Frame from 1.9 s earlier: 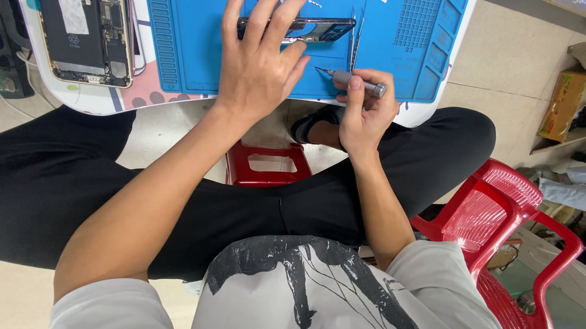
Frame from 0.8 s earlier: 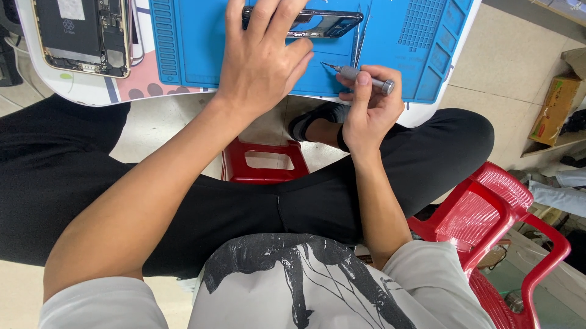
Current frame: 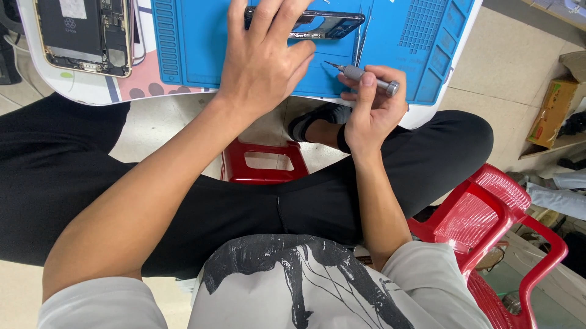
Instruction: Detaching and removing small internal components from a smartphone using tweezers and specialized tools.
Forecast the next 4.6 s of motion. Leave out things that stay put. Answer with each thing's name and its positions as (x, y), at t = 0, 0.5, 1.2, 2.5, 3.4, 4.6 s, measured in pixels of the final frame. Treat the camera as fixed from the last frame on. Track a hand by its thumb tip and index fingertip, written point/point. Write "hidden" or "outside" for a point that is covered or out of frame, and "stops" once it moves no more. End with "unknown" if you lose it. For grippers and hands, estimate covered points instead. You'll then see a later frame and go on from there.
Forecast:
silver-grey precision screwdriver: (363, 78) (361, 70) (364, 69) (359, 67) (361, 66) (347, 46)
left hand: (314, 38)/(306, 45) (320, 50)/(314, 47) (319, 47)/(304, 56) (317, 40)/(303, 56) (316, 42)/(306, 43) (312, 42)/(294, 33)
right hand: (369, 76)/(368, 71) (370, 67)/(363, 65) (378, 64)/(367, 63) (372, 62)/(362, 60) (375, 62)/(363, 59) (354, 45)/(350, 37)

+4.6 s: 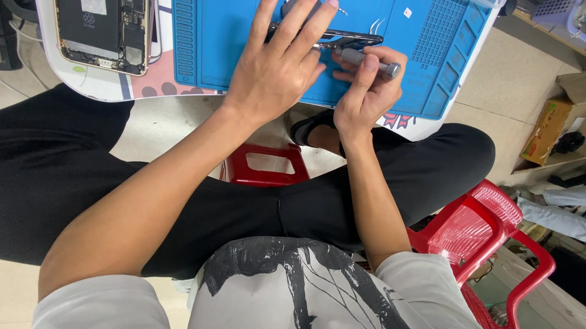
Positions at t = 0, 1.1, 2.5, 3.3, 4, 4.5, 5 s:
left hand: (328, 52)/(310, 42) (328, 49)/(313, 43) (328, 45)/(315, 46) (326, 42)/(309, 60) (327, 44)/(314, 53) (325, 51)/(307, 45) (326, 46)/(313, 38)
right hand: (372, 60)/(368, 52) (374, 63)/(369, 55) (390, 64)/(375, 59) (388, 66)/(372, 60) (385, 66)/(371, 60) (384, 60)/(374, 52) (374, 56)/(368, 49)

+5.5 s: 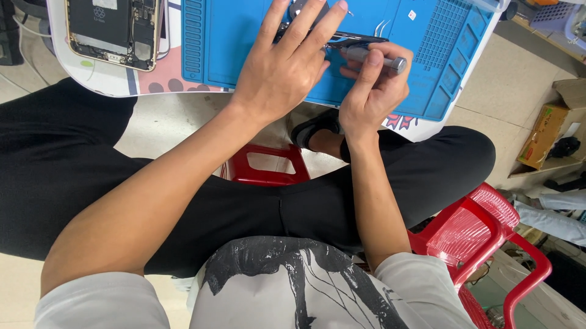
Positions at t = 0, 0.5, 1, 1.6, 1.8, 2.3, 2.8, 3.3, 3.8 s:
silver-grey precision screwdriver: (369, 57) (369, 56) (369, 55) (364, 52) (365, 52) (361, 47) (346, 42) (350, 41) (355, 41)
left hand: (330, 48)/(325, 27) (330, 46)/(318, 44) (330, 41)/(317, 43) (326, 34)/(317, 46) (327, 35)/(317, 45) (332, 37)/(321, 42) (333, 42)/(328, 44) (334, 42)/(332, 36) (329, 39)/(320, 49)
right hand: (379, 55)/(372, 48) (379, 53)/(370, 48) (375, 52)/(370, 46) (364, 40)/(361, 51) (362, 42)/(369, 47) (366, 29)/(366, 29) (355, 16)/(352, 19) (356, 19)/(351, 20) (364, 22)/(355, 14)

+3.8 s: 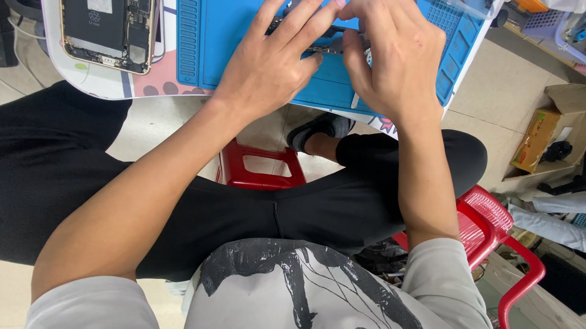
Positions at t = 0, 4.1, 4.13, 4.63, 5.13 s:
silver-grey precision screwdriver: (348, 46) hidden hidden (508, 16) (508, 2)
left hand: (323, 44)/(314, 53) (313, 41)/(299, 51) (313, 41)/(299, 51) (313, 43)/(318, 47) (321, 46)/(317, 46)
right hand: (357, 27)/(348, 19) (360, 7)/(370, 25) (363, 8)/(374, 27) outside/(519, 11) outside

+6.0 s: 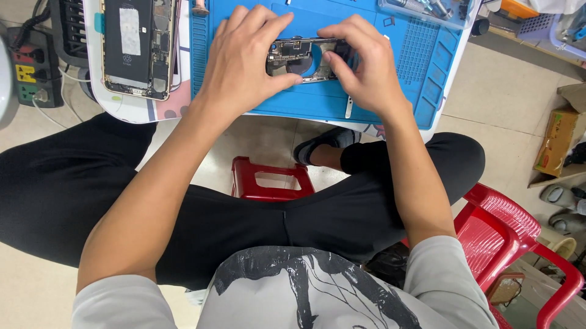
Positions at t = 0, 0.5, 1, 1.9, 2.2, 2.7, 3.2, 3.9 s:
opened black smartphone chassis with round charging coil: (302, 60) (299, 57) (301, 57) (297, 68) (296, 74) (296, 75) (297, 73) (299, 65)
left hand: (301, 74)/(290, 13) (297, 62)/(292, 31) (301, 70)/(288, 33) (296, 65)/(300, 42) (296, 64)/(301, 50) (296, 84)/(301, 49) (292, 86)/(293, 55) (288, 72)/(291, 44)
right hand: (326, 49)/(321, 35) (317, 47)/(309, 27) (319, 53)/(308, 32) (325, 51)/(313, 43) (310, 70)/(310, 49) (308, 73)/(311, 51) (305, 85)/(313, 51) (305, 79)/(313, 53)

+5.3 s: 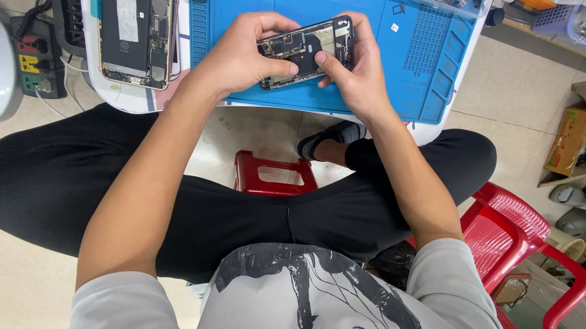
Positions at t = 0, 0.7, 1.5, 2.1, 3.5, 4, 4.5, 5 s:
opened black smartphone chassis with round charging coil: (305, 53) (303, 55) (329, 78) (360, 112) (369, 146) (381, 126) (346, 52) (316, 51)
left hand: (297, 70)/(300, 32) (301, 65)/(307, 45) (324, 99)/(328, 73) (353, 141)/(369, 82) (353, 156)/(351, 141) unknown
right hand: (315, 53)/(332, 29) (312, 53)/(328, 37) (343, 77)/(352, 54) (370, 112)/(382, 86) (395, 168)/(405, 141) (391, 132)/(395, 105) (380, 73)/(378, 48) (349, 60)/(351, 25)

